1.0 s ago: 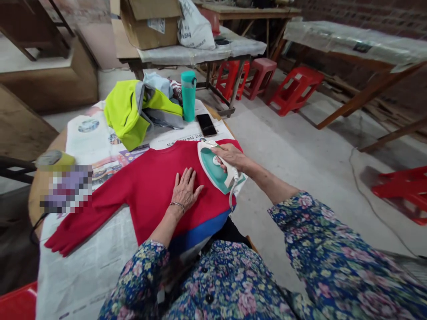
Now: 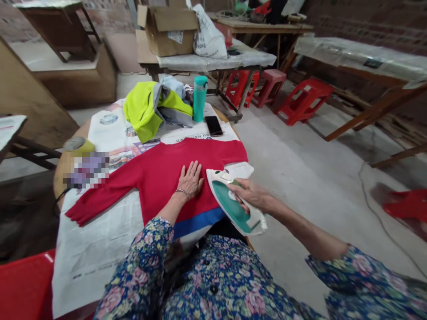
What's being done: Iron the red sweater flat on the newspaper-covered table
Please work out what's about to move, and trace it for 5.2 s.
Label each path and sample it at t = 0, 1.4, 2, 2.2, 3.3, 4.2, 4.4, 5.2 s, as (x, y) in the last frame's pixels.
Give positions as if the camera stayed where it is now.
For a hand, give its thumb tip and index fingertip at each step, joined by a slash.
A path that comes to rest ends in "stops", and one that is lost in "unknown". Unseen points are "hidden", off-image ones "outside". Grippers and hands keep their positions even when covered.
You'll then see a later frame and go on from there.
white and teal clothes iron: (234, 201) (184, 217) (219, 164) (201, 154) (178, 155) (117, 187) (104, 196) (143, 173)
left hand: (199, 177)/(201, 165) (166, 235)/(144, 221) (198, 198)/(197, 183) (202, 199)/(201, 184) (209, 202)/(206, 184) (211, 200)/(208, 190) unknown
right hand: (219, 185)/(233, 192) (176, 232)/(186, 225) (212, 161)/(220, 160) (199, 159)/(200, 154) (181, 156)/(179, 151) (114, 189)/(105, 190) (98, 200)/(89, 201) (141, 174)/(132, 168)

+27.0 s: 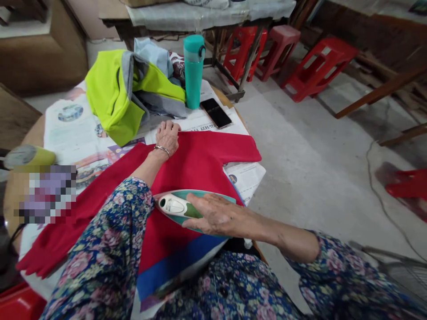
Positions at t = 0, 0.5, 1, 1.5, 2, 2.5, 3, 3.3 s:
white and teal clothes iron: (193, 212) (239, 224) (240, 187) (242, 185) (254, 192) (224, 215) (180, 244) (168, 250)
left hand: (175, 139)/(179, 132) (194, 182)/(196, 164) (227, 234)/(231, 207) (225, 232)/(230, 216) (196, 219)/(200, 206) (183, 252)/(172, 235) (176, 265)/(166, 252) (165, 277)/(171, 258)
right hand: (185, 230)/(190, 218) (235, 223)/(236, 211) (226, 176)/(237, 175) (228, 177)/(235, 173) (242, 178)/(247, 179) (213, 212)/(217, 203) (172, 257)/(172, 239) (169, 276)/(166, 259)

